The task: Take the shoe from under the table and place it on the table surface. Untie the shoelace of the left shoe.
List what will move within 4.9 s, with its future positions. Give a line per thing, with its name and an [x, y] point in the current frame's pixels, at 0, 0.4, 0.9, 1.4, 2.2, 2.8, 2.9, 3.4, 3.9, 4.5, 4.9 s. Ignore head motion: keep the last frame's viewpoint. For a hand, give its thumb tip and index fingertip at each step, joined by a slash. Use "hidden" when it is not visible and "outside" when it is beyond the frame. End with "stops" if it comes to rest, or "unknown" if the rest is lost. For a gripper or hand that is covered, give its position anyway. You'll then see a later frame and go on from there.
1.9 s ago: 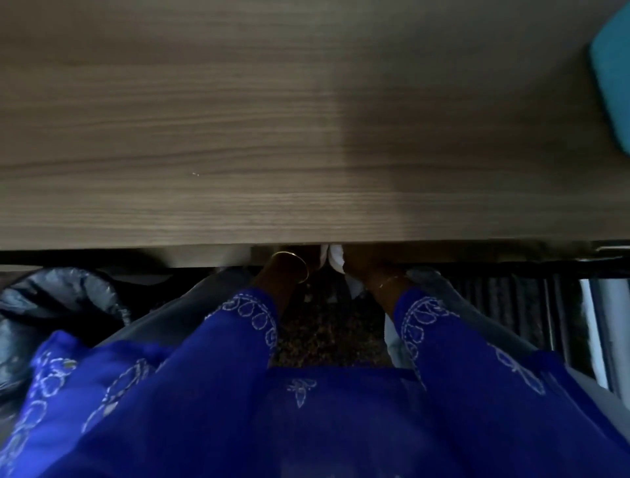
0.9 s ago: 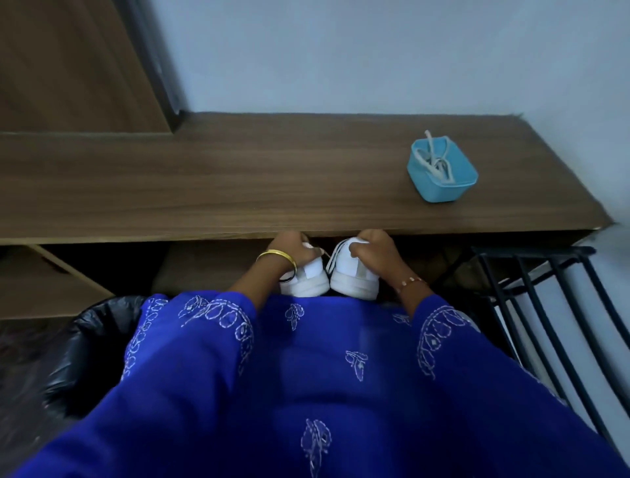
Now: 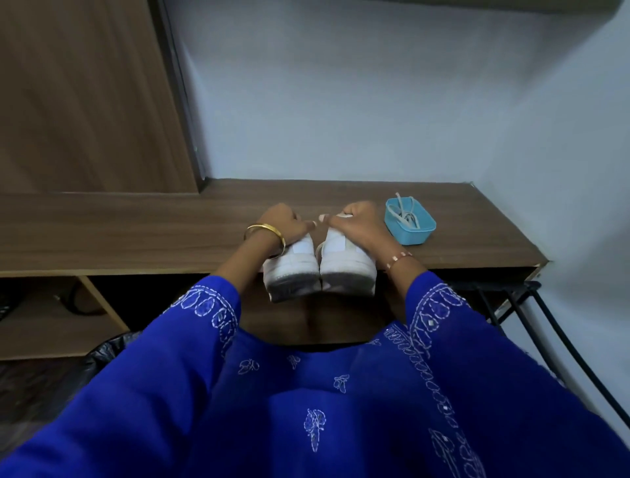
white sneaker: [292, 266] [270, 207] [283, 212] [283, 203] [285, 202] [287, 204] [286, 203] [286, 207] [289, 212] stops
white sneaker: [346, 259] [341, 205] [326, 217] [326, 214] [327, 218] [329, 220] [328, 220] [328, 222] [330, 216] stops
off-white shoelace: hidden hidden hidden [284, 200] [284, 200] [284, 200] [284, 200] [284, 200] [288, 205] [290, 213] [289, 213]
left hand: [314, 222]/[292, 234] [297, 148]/[272, 166] [294, 201]/[289, 193] [307, 232]/[298, 229] [306, 235]/[295, 237] [304, 235]/[295, 239] [303, 235]/[295, 238] [306, 241]/[295, 244] [277, 205]/[282, 204] [284, 216]/[286, 217] [283, 223]/[285, 223]
right hand: [318, 217]/[343, 224] [310, 144]/[343, 152] [313, 200]/[316, 188] [317, 230]/[322, 229] [315, 251]/[323, 238] [314, 255]/[321, 240] [313, 255]/[320, 240] [314, 249]/[324, 244] [295, 205]/[291, 206] [292, 208]/[294, 211] [295, 209]/[291, 212]

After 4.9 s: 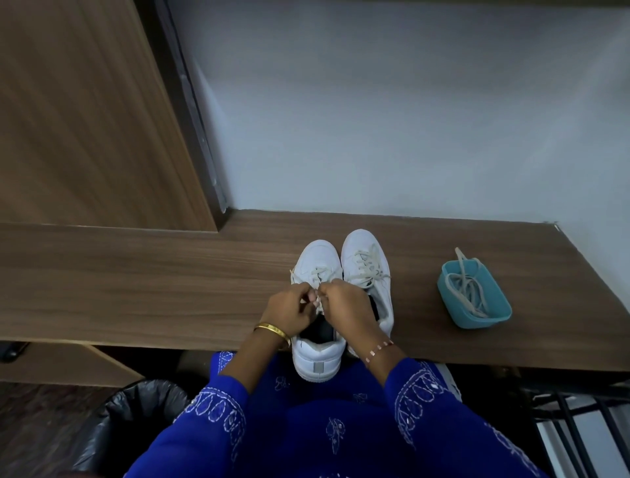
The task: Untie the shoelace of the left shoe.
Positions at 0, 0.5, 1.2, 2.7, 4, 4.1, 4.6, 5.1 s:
off-white shoelace: [317, 294] [316, 296] [316, 293] [316, 291] [316, 274] [318, 274] [324, 290] [320, 293]
left hand: [310, 304]/[312, 302] [308, 302]/[311, 304] [309, 304]/[310, 306] [302, 292]/[304, 298] [284, 278]/[284, 277] [302, 285]/[306, 287] [320, 303]/[319, 294] [313, 297]/[316, 295]
right hand: [325, 290]/[321, 289] [322, 293]/[323, 295] [323, 301]/[325, 308] [333, 287]/[329, 289] [335, 242]/[336, 249] [349, 214]/[349, 226] [356, 255]/[359, 259] [326, 297]/[324, 296]

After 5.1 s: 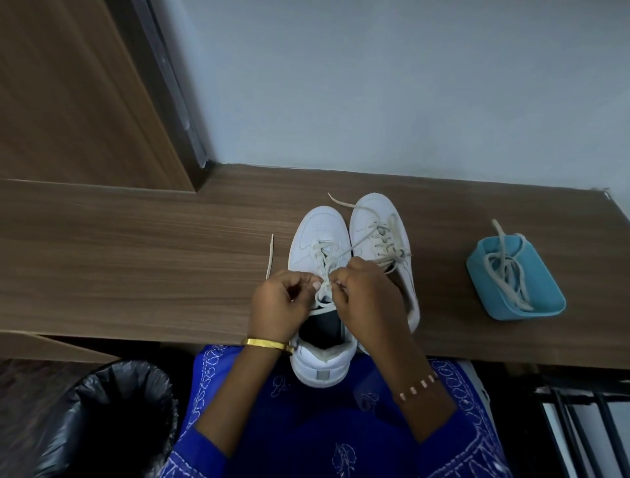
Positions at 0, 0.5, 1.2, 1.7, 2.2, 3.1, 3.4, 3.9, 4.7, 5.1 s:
off-white shoelace: [326, 280] [324, 279] [328, 279] [326, 274] [325, 273] [322, 265] [323, 274] stops
left hand: [316, 282]/[322, 283] [316, 278]/[315, 280] [317, 278]/[313, 285] [306, 277]/[308, 283] [299, 274]/[313, 285] [264, 229]/[268, 231] [198, 205]/[196, 187] [264, 267]/[249, 263] [317, 270]/[319, 275] [310, 267]/[313, 272]
right hand: [334, 284]/[332, 282] [327, 279]/[328, 277] [345, 271]/[341, 272] [353, 265]/[348, 265] [356, 260]/[355, 265] [384, 222]/[386, 209] [465, 173]/[478, 155] [403, 239]/[404, 235] [338, 270]/[333, 270] [348, 263]/[338, 263]

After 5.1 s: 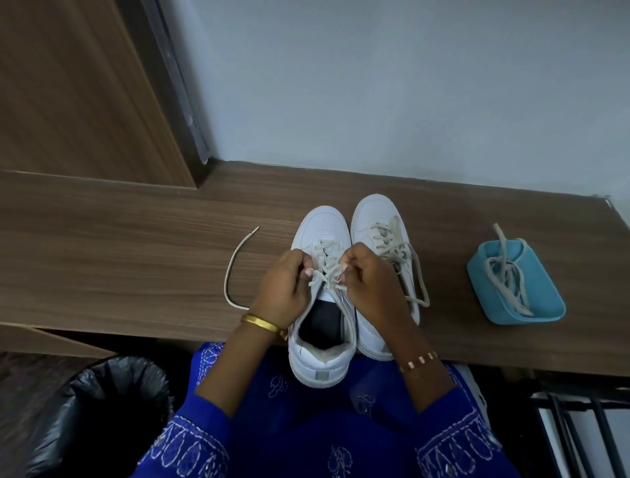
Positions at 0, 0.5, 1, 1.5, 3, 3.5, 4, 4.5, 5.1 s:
left hand: [311, 266]/[314, 272] [305, 263]/[307, 273] [292, 261]/[300, 270] [304, 261]/[307, 269] [323, 278]/[323, 279] [248, 255]/[256, 262] [316, 278]/[315, 281] [263, 253]/[266, 259] [313, 276]/[311, 281]
right hand: [349, 264]/[339, 263] [358, 261]/[349, 258] [363, 246]/[357, 255] [349, 254]/[346, 258] [339, 266]/[333, 271] [379, 257]/[370, 259] [339, 277]/[333, 280] [367, 259]/[359, 245] [340, 264]/[333, 272]

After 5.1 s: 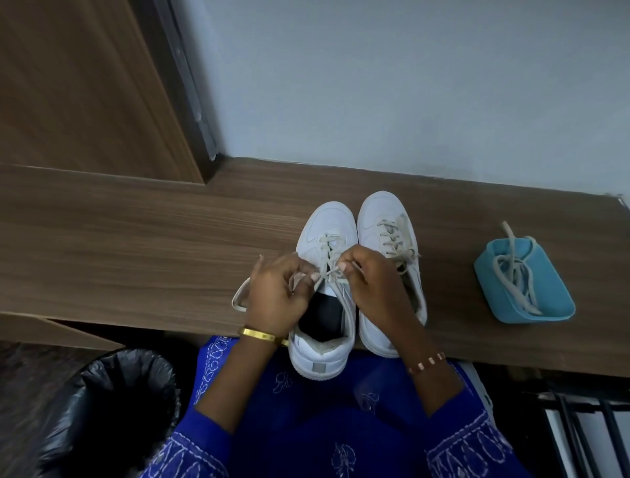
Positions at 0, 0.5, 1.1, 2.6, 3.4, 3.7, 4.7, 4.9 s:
off-white shoelace: [328, 270] [325, 274] [321, 276] [320, 261] [320, 260] [318, 257] [319, 262] [318, 263]
left hand: [319, 271]/[317, 276] [279, 247]/[283, 254] [273, 249]/[282, 255] [305, 261]/[311, 258] [303, 255]/[306, 261] [316, 260]/[316, 255] [293, 243]/[295, 256] [280, 245]/[288, 253]
right hand: [346, 259]/[339, 268] [402, 248]/[393, 247] [331, 300]/[331, 295] [332, 260]/[324, 259] [346, 248]/[337, 254] [326, 256]/[322, 240] [340, 253]/[334, 253] [368, 241]/[365, 240]

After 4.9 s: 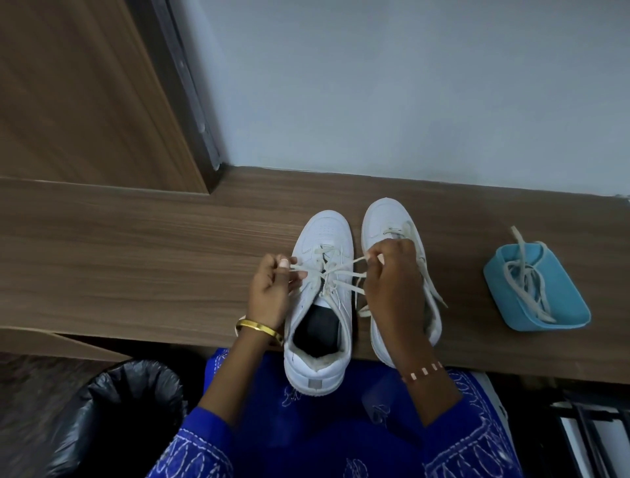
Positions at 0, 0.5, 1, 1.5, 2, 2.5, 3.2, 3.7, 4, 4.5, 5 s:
off-white shoelace: [325, 273] [326, 273] [324, 270] [325, 275] [323, 275] [325, 274] [330, 279] [338, 276] [335, 277] [330, 278] [335, 276]
left hand: [286, 256]/[295, 264] [316, 265]/[314, 274] [318, 269]/[316, 269] [263, 269]/[277, 270] [307, 282]/[311, 280] [286, 272]/[292, 262] [310, 280]/[311, 286] [309, 280]/[311, 287] [311, 280]/[313, 290] [309, 282]/[311, 293] [308, 286]/[312, 297]
right hand: [376, 250]/[372, 250] [347, 261]/[339, 263] [344, 267]/[332, 254] [386, 252]/[378, 255] [334, 267]/[330, 268] [392, 245]/[391, 224] [361, 262]/[354, 265] [413, 240]/[402, 239] [371, 252]/[366, 225] [343, 266]/[338, 273] [388, 235]/[380, 240]

